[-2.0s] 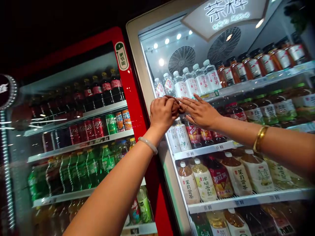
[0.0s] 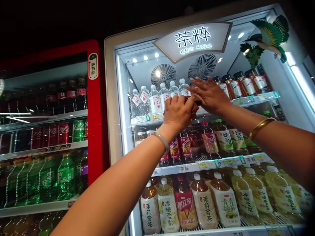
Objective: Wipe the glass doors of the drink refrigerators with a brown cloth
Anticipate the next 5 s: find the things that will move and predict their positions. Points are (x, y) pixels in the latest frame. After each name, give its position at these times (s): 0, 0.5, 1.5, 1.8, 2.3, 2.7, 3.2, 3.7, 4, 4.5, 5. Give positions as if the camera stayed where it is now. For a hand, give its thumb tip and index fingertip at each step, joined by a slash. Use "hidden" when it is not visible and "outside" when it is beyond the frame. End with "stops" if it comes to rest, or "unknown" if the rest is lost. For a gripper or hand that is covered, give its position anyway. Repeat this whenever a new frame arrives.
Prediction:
brown cloth: (194, 106) (202, 94) (221, 77) (232, 80) (266, 74) (284, 69) (305, 81) outside outside outside outside
left hand: (187, 107)/(187, 101) (198, 95)/(196, 89) (222, 80)/(217, 74) (231, 84)/(227, 77) (262, 82)/(260, 71) (279, 72)/(278, 62) outside/(314, 68) outside outside outside outside
right hand: (194, 95)/(187, 88) (202, 92)/(196, 82) (231, 90)/(222, 79) (238, 87)/(225, 79) (273, 79)/(262, 70) (283, 75)/(272, 68) (286, 77)/(286, 61) (300, 82)/(293, 69) outside/(309, 90) outside/(311, 93) outside

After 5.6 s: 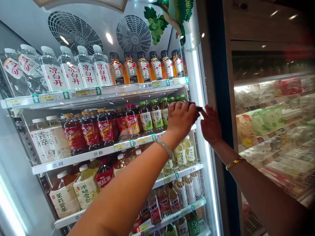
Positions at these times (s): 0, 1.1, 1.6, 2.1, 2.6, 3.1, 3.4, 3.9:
brown cloth: (194, 108) (188, 142) (189, 141) (181, 136) (176, 154) (173, 161) (156, 143) (151, 139)
left hand: (197, 119)/(194, 116) (193, 149)/(194, 146) (194, 150)/(196, 146) (182, 159)/(176, 138) (155, 163)/(153, 149) (158, 164)/(151, 149) (153, 164)/(146, 148) (136, 165)/(129, 149)
right hand: (200, 120)/(198, 108) (194, 136)/(195, 125) (198, 139)/(198, 127) (177, 140)/(178, 132) (170, 157)/(169, 147) (168, 164)/(164, 160) (153, 152)/(151, 143) (148, 146)/(148, 136)

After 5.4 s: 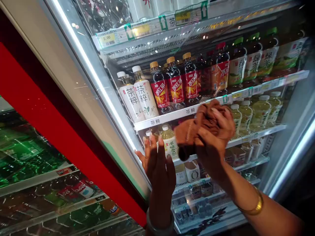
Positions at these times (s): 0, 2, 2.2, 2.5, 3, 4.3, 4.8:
brown cloth: (198, 127) (212, 154) (206, 157) (239, 141) (275, 128) hidden (294, 129)
left hand: (165, 155)/(161, 139) (184, 167)/(176, 159) (195, 166)/(193, 155) (208, 160)/(208, 148) (233, 152)/(241, 136) (285, 146)/(279, 127) (302, 148)/(308, 130)
right hand: (196, 134)/(194, 129) (209, 154)/(207, 151) (208, 163)/(204, 168) (234, 147)/(234, 147) (265, 132)/(278, 117) unknown

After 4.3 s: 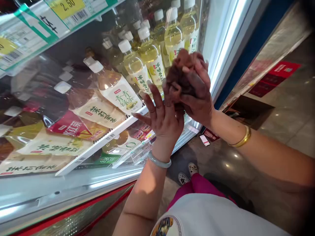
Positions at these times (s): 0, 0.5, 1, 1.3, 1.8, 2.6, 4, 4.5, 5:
brown cloth: hidden (178, 85) (198, 60) (227, 47) (224, 51) (221, 58) (203, 91) (195, 97) (187, 102)
left hand: (176, 108)/(166, 85) (182, 111)/(175, 91) (194, 91)/(188, 68) (217, 77)/(218, 51) (240, 68)/(241, 41) (220, 86)/(213, 70) (182, 112)/(178, 100) (179, 106)/(171, 95) (178, 112)/(181, 101)

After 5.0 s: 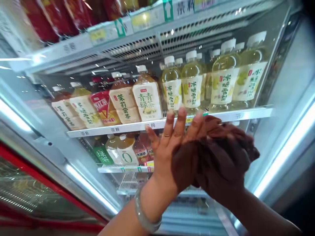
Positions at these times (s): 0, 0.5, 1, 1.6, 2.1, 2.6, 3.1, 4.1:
brown cloth: (219, 141) (199, 170) (184, 158) (164, 165) (134, 176) (119, 178) (96, 177) (108, 185)
left hand: (191, 141)/(198, 113) (174, 150)/(173, 130) (158, 156)/(154, 135) (132, 168)/(126, 152) (113, 169)/(106, 155) (102, 170)/(94, 156) (86, 173)/(76, 161) (93, 186)/(81, 177)
right hand: (191, 161)/(175, 151) (176, 177)/(171, 154) (171, 165)/(162, 151) (148, 171)/(145, 155) (124, 179)/(116, 171) (110, 181)/(104, 177) (86, 183)/(83, 179) (106, 190)/(97, 188)

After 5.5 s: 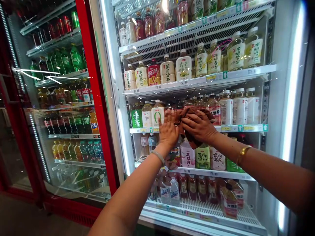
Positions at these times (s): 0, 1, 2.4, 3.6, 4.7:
brown cloth: (194, 123) (233, 111) (280, 121) hidden (222, 154)
left hand: (176, 124)/(172, 110) (202, 126)/(206, 113) (235, 121)/(240, 105) (246, 152)/(248, 137) (211, 156)/(209, 142)
right hand: (189, 126)/(184, 125) (228, 117)/(223, 115) (274, 126)/(268, 120) unknown

